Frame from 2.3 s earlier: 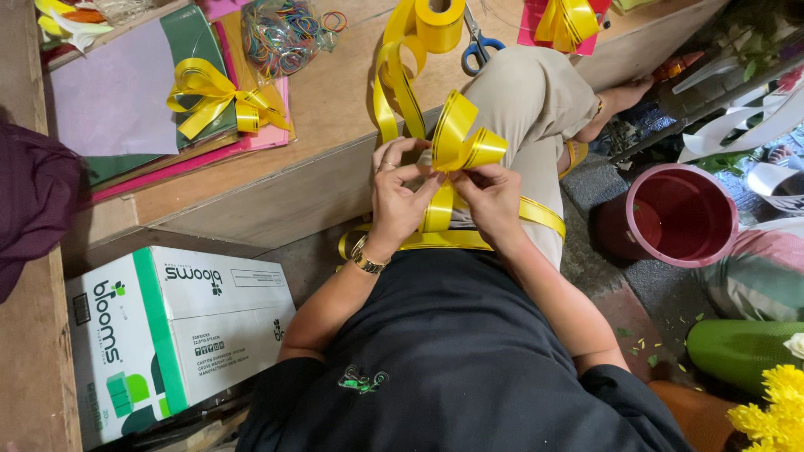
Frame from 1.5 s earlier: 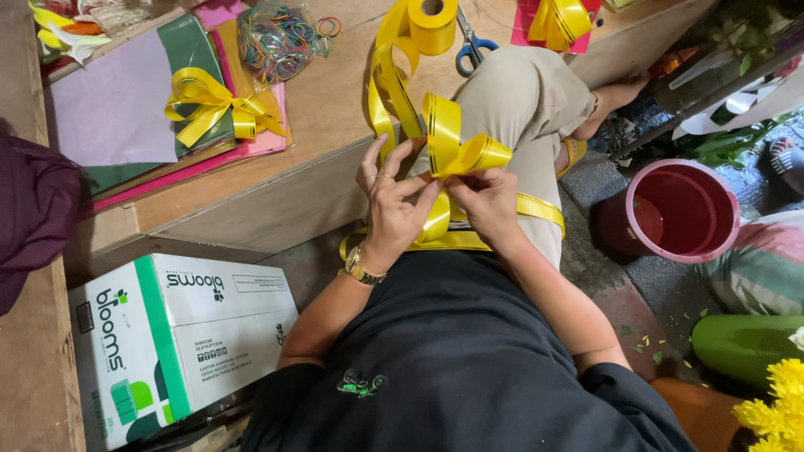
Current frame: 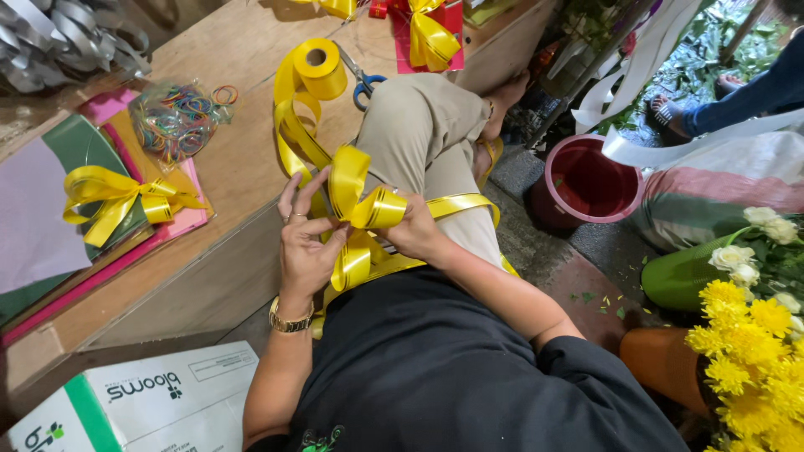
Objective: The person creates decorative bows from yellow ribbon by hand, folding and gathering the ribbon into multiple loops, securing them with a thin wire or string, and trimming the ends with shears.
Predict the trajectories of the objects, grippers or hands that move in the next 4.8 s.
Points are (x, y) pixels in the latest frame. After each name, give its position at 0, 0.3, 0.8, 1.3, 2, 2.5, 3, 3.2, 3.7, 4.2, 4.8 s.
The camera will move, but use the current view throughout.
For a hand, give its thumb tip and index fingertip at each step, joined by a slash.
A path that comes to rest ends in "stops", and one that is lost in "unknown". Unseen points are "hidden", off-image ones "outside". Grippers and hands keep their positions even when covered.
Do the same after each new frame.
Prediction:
large yellow ribbon bow: (357, 213) (361, 221) (311, 186) (183, 192) (235, 193) (215, 213) (329, 203) (334, 201) (344, 191) (340, 191) (319, 193)
long loose yellow ribbon strand: (455, 203) (458, 207) (457, 209) (440, 191) (457, 181) (402, 230) (440, 263) (439, 259) (462, 201) (459, 201) (462, 219)
left hand: (352, 223)/(352, 226) (355, 229)/(354, 227) (323, 202)/(319, 205) (203, 194)/(203, 193) (254, 205)/(249, 180) (243, 220)/(250, 220) (338, 216)/(337, 213) (347, 213)/(342, 205) (344, 201)/(337, 198) (346, 207)/(340, 204) (320, 206)/(318, 206)
right hand: (355, 225)/(362, 220) (360, 234)/(367, 221) (359, 211)/(342, 189) (416, 202)/(409, 200) (410, 209)/(398, 197) (368, 239)/(354, 220) (353, 216)/(345, 191) (352, 207)/(347, 191) (344, 204)/(351, 192) (338, 208)/(343, 197) (334, 218)/(327, 213)

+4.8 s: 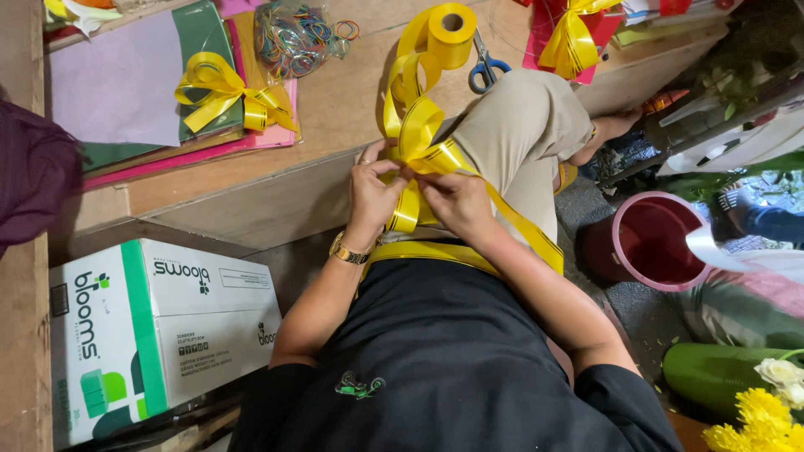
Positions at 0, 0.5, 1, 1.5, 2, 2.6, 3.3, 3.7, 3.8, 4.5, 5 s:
large yellow ribbon bow: (418, 157) (278, 72) (225, 20) (246, 49) (252, 124) (235, 89) (379, 173) (395, 217) (396, 229) (263, 139) (472, 182)
small yellow ribbon bow: (236, 95) (236, 95) (236, 95) (236, 95) (236, 95) (259, 108) (362, 143) (437, 236) (435, 241) (433, 124) (343, 215)
blue-handled scissors: (485, 62) (485, 62) (492, 53) (474, 123) (384, 158) (495, 53) (502, 57) stops
long loose yellow ribbon strand: (528, 232) (479, 186) (438, 150) (419, 148) (568, 244) stops
left hand: (413, 171)/(411, 169) (284, 100)/(270, 87) (229, 36)/(231, 31) (240, 59)/(239, 66) (258, 157)/(235, 143) (229, 107)/(228, 105) (342, 190)/(348, 186) (374, 220)/(381, 217) (372, 225)/(379, 218) (277, 159)/(284, 132) (453, 185)/(452, 179)
right hand: (423, 187)/(419, 179) (509, 46)/(501, 31) (491, 64)/(497, 41) (505, 124)/(449, 146) (392, 153)/(369, 181) (495, 17)/(498, 11) (492, 97)/(462, 73) (547, 142)/(526, 140) (562, 142)/(546, 140) (530, 164)/(533, 157) (466, 172)/(472, 171)

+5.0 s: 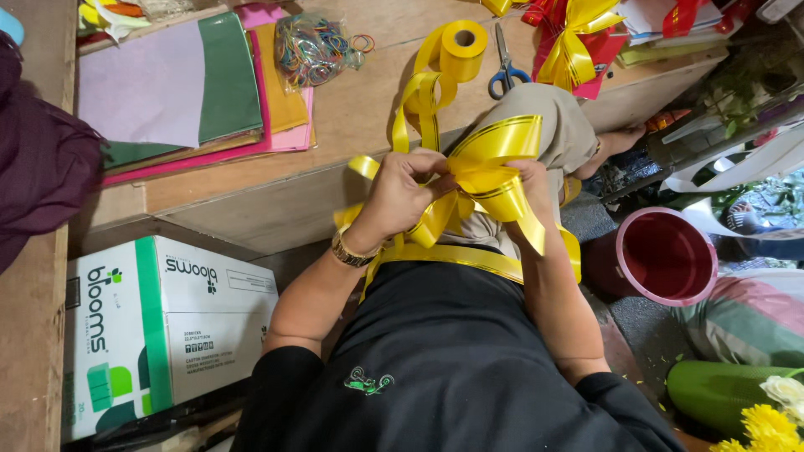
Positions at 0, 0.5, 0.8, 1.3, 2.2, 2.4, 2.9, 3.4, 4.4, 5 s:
large yellow ribbon bow: (480, 178) (487, 177) (487, 181) (493, 177) (454, 187) (453, 171) (428, 157) (417, 189) (394, 171) (401, 196)
small yellow ribbon bow: (357, 201) (343, 238) (338, 232) (352, 217) hidden hidden (379, 208) hidden hidden hidden
left hand: (462, 180)/(461, 174) (459, 170)/(461, 168) (458, 172)/(462, 173) (466, 169)/(460, 176) (446, 196)/(444, 187) (439, 181)/(434, 179) (458, 198)/(480, 180) (438, 198)/(445, 195) (427, 178)/(431, 177) (438, 186)/(434, 184)
right hand: (475, 168)/(481, 168) (478, 178)/(487, 172) (472, 183)/(481, 179) (444, 196)/(457, 194) (456, 182)/(460, 187) (463, 173)/(464, 176) (452, 196)/(458, 195) (459, 189)/(454, 202) (450, 180)/(448, 171) (438, 188)/(437, 182)

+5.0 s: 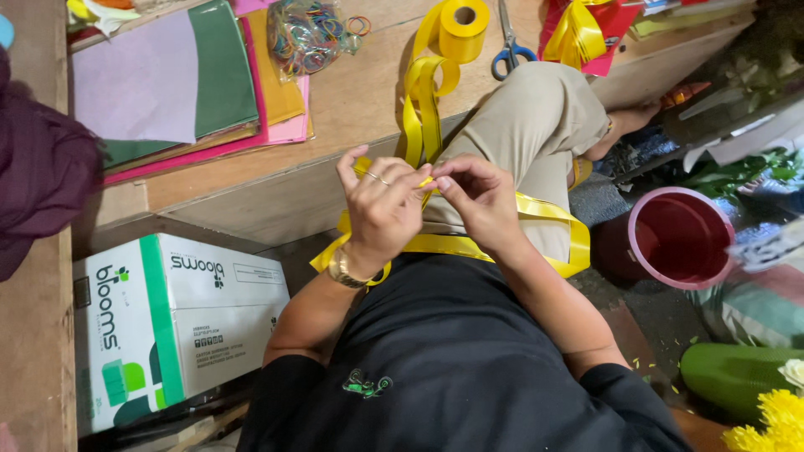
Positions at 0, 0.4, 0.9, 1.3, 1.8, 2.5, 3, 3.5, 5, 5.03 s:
large yellow ribbon bow: (396, 188) (410, 249) (402, 249) (411, 199) (390, 295) (395, 228) (354, 176) (280, 30) outside outside
left hand: (432, 177)/(429, 175) (433, 225)/(421, 219) (406, 221)/(421, 206) (425, 215)/(417, 186) (428, 296)/(414, 298) (421, 227)/(415, 240) (378, 166)/(373, 171) (316, 41)/(289, 18) (343, 89)/(300, 56) (343, 89)/(300, 56)
right hand: (434, 178)/(433, 172) (439, 228)/(432, 231) (435, 224)/(433, 230) (424, 207)/(429, 206) (448, 282)/(423, 277) (436, 243)/(423, 239) (456, 182)/(455, 160) (559, 109)/(574, 90) outside outside

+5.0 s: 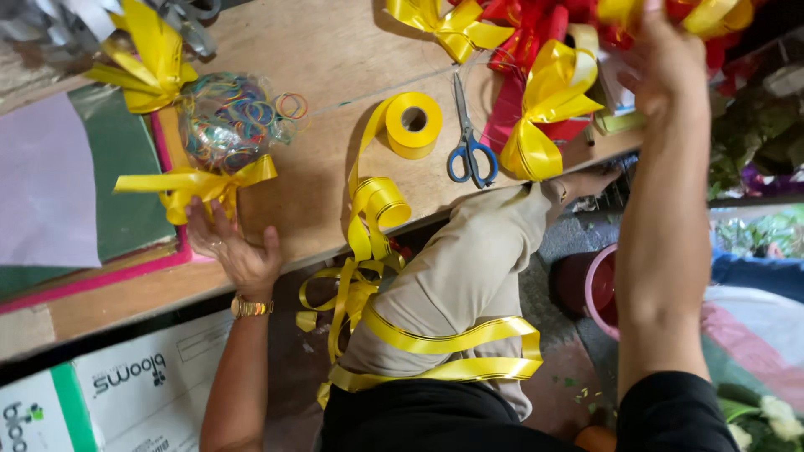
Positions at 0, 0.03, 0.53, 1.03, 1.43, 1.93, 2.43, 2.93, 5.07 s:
stack of white papers: (652, 62) (652, 62) (652, 62) (652, 62) (652, 62) (674, 46) (679, 41) (660, 63) (655, 75)
yellow ribbon bow: (678, 13) (681, 11) (706, 16) (731, 20) (751, 23) hidden hidden hidden hidden
red ribbon bow with gold lettering: (688, 37) (688, 37) (688, 37) (688, 37) (688, 37) (732, 44) (734, 49) (692, 58) (684, 85)
left hand: (270, 227)/(212, 200) (270, 226)/(212, 200) (274, 224)/(220, 193) (270, 218)/(221, 189) (266, 220)/(219, 192) (263, 218)/(218, 193) (265, 217)/(221, 192) (263, 217)/(220, 191) (249, 238)/(203, 210)

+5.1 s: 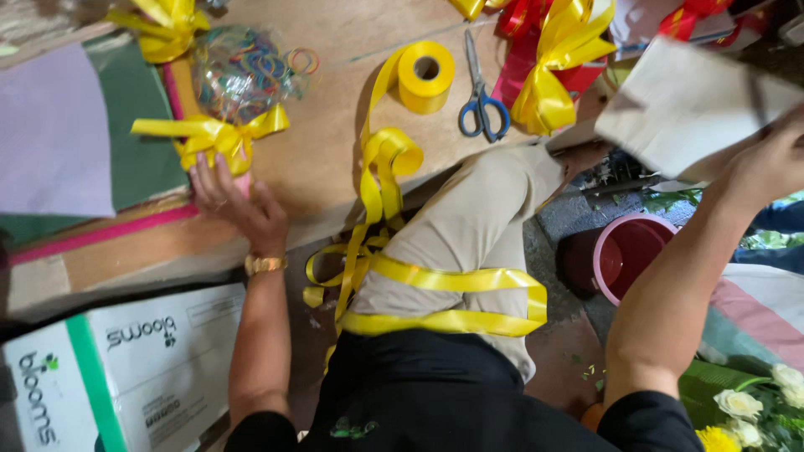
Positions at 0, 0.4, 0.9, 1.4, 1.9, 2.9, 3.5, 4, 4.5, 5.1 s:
white card with handwriting and a brown stripe: hidden (576, 231) (516, 278) (517, 289) (496, 278) (491, 274) (482, 264) (480, 259) (475, 253) (470, 242)
left hand: (265, 186)/(219, 157) (454, 280)/(427, 210) (439, 294)/(432, 260) (435, 301)/(431, 270) (420, 296)/(411, 268) (417, 286)/(408, 261) (408, 287)/(403, 265) (404, 285)/(401, 267) (400, 281)/(397, 264) (411, 294)/(406, 275)

